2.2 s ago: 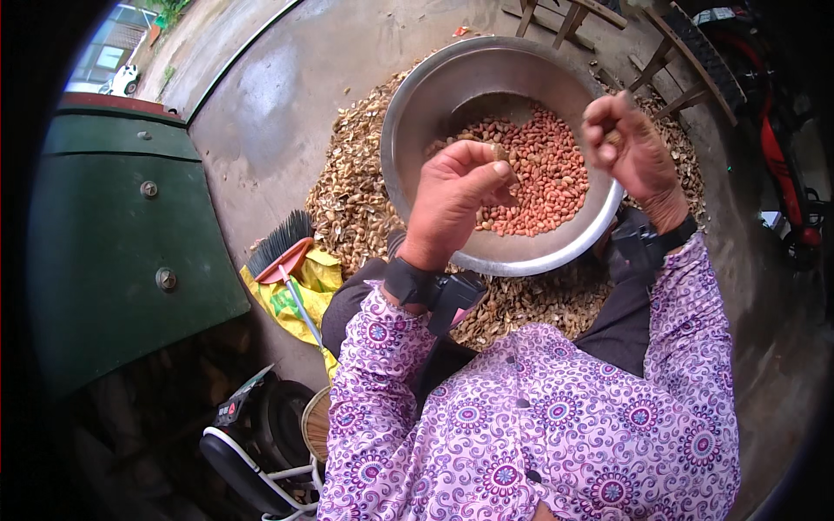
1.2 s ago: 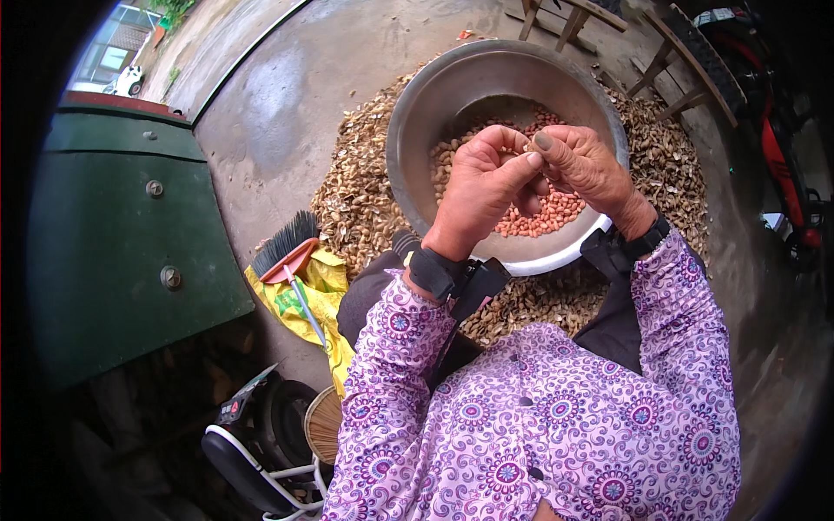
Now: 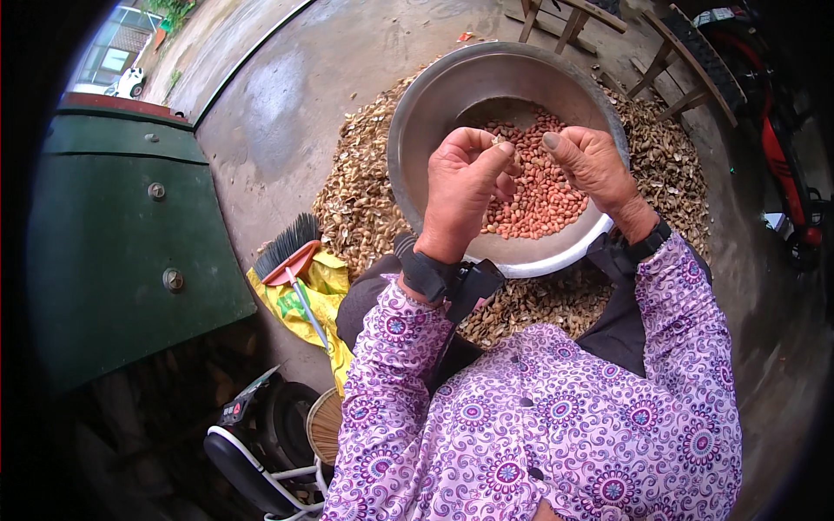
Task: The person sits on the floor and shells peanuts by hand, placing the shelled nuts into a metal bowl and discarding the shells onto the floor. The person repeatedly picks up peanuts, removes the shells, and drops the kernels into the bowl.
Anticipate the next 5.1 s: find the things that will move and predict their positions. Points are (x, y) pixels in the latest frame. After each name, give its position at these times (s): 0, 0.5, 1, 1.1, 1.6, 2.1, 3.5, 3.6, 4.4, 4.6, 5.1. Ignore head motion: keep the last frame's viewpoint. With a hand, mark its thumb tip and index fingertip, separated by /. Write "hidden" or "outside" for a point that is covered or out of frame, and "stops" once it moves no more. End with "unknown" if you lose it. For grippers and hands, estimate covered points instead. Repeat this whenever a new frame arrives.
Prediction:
tan peanut pod: (499, 141) (539, 195) hidden hidden hidden hidden hidden hidden hidden hidden hidden
left hand: (507, 143)/(500, 146) (538, 201)/(527, 200) (490, 156)/(498, 160) (423, 118)/(444, 124) (296, 135)/(325, 125) (303, 137)/(334, 123) (322, 133)/(358, 127) (329, 127)/(365, 121) (350, 109)/(383, 103) unknown
right hand: (550, 136)/(553, 161) (539, 160)/(527, 176) (505, 266)/(509, 271) (518, 311)/(513, 301) (543, 213)/(534, 202) (554, 214)/(549, 211) (551, 211)/(552, 210) (553, 210)/(556, 217) (550, 215)/(546, 213) (551, 217)/(546, 213) (534, 227)/(530, 225)

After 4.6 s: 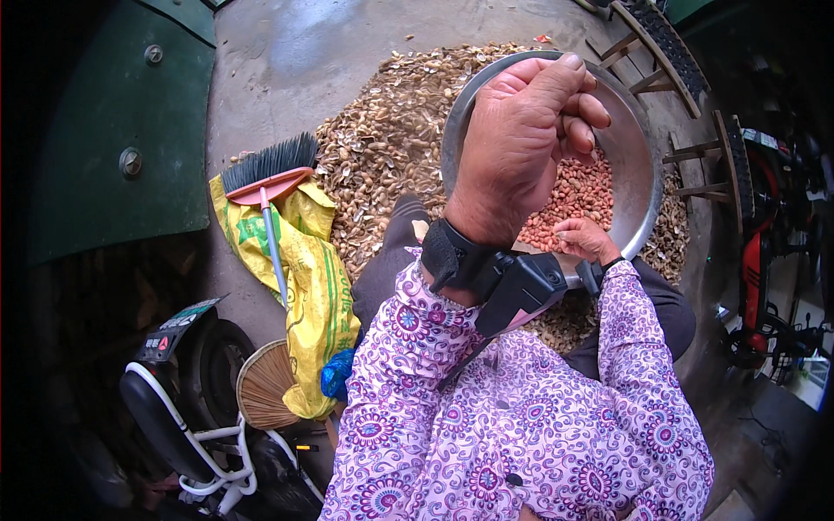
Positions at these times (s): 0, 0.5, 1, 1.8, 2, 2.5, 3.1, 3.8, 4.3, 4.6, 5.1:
tan peanut pod: hidden hidden hidden hidden (620, 169) (640, 198) (642, 192) (647, 201) (646, 205) (644, 205) (633, 194)
right hand: (561, 236)/(556, 230) (549, 240)/(544, 236) (581, 215)/(584, 210) (585, 203)/(586, 205) (627, 164)/(618, 169) (648, 186)/(635, 181) (656, 184)/(633, 178) (660, 201)/(618, 171) (650, 242)/(611, 158) (642, 227)/(610, 174) (655, 184)/(622, 187)

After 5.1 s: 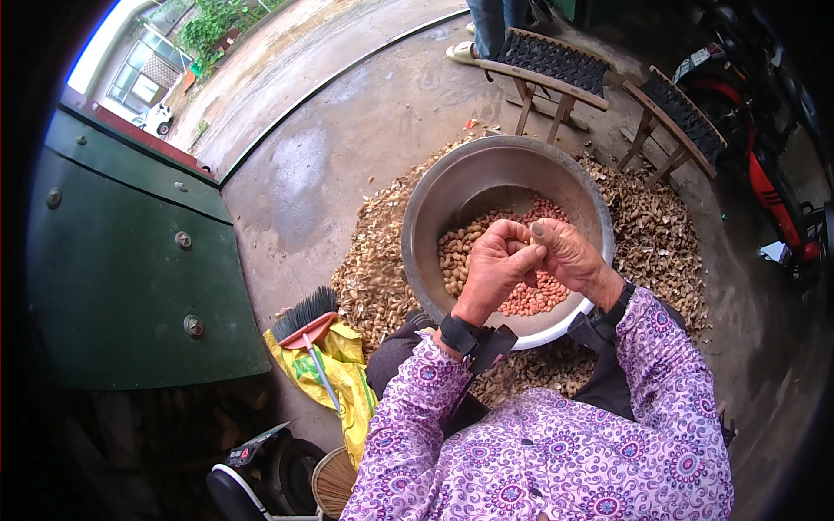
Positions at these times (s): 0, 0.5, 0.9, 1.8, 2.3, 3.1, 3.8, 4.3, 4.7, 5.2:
tan peanut pod: hidden hidden hidden hidden hidden (507, 237) (526, 237) (529, 239) (526, 243) (526, 248)
left hand: (540, 244)/(532, 237) (525, 238)/(524, 237) (525, 238)/(523, 236) (544, 309)/(544, 296) (460, 249)/(468, 246) (476, 249)/(480, 244) (527, 244)/(521, 237) (526, 244)/(527, 238) (526, 248)/(528, 241) (529, 256)/(531, 257)
right hand: (544, 222)/(527, 241) (534, 223)/(533, 242) (536, 228)/(530, 243) (544, 207)/(537, 218) (530, 253)/(531, 254) (511, 236)/(514, 240) (533, 234)/(529, 234) (532, 235)/(537, 237) (530, 237)/(537, 240) (532, 244)/(538, 247)

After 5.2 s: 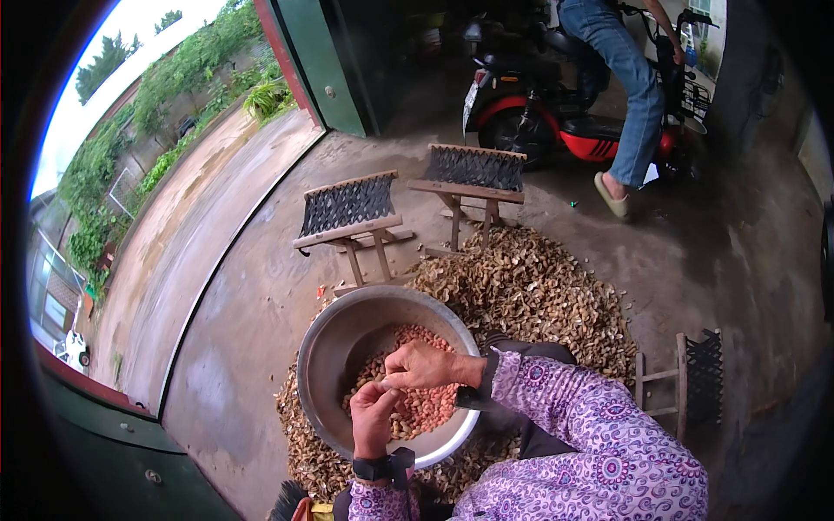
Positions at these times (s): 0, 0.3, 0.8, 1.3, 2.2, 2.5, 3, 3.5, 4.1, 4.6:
wooden folding stool with black woven seat: (470, 185) (470, 185) (470, 185) (469, 180) (527, 202) stops
wooden folding stool with black woven seat and loose strap: (351, 220) (351, 220) (351, 220) (351, 220) (351, 220) (351, 220) (350, 221) (378, 250) (381, 224) (388, 220)
tan peanut pod: (387, 387) (388, 389) (389, 395) (385, 404) (381, 415) (371, 423) (370, 416) (379, 420) stops
left hand: (395, 391)/(396, 390) (398, 391)/(400, 392) (391, 396)/(392, 401) (387, 404)/(388, 407) (381, 417)/(381, 418) (369, 425)/(371, 425) (372, 418)/(371, 416) (379, 425)/(378, 423) (382, 420)/(385, 421) (384, 420)/(384, 419)
right hand: (387, 383)/(397, 380) (389, 387)/(400, 382) (514, 249)/(516, 230) (510, 197)/(507, 189) (570, 230)/(567, 211) (482, 231)/(472, 202) (398, 223)/(387, 216) (441, 243)/(430, 236) (430, 236)/(426, 231) (449, 236)/(429, 219)

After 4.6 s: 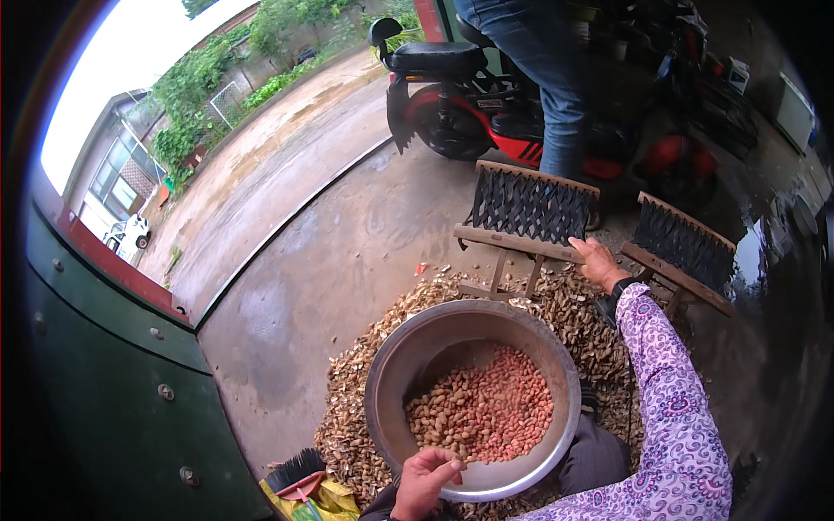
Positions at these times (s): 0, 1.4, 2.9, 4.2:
wooden folding stool with black woven seat and loose strap: (526, 223) (517, 221) (510, 249) (510, 249)
tan peanut pod: (457, 460) (471, 445) (456, 443) (484, 424)
left hand: (458, 462)/(457, 460) (473, 448)/(473, 448) (468, 445)/(463, 444) (495, 429)/(492, 424)
right hand: (587, 265)/(572, 238) (573, 279)/(572, 248) (457, 444)/(455, 434) (485, 421)/(488, 421)

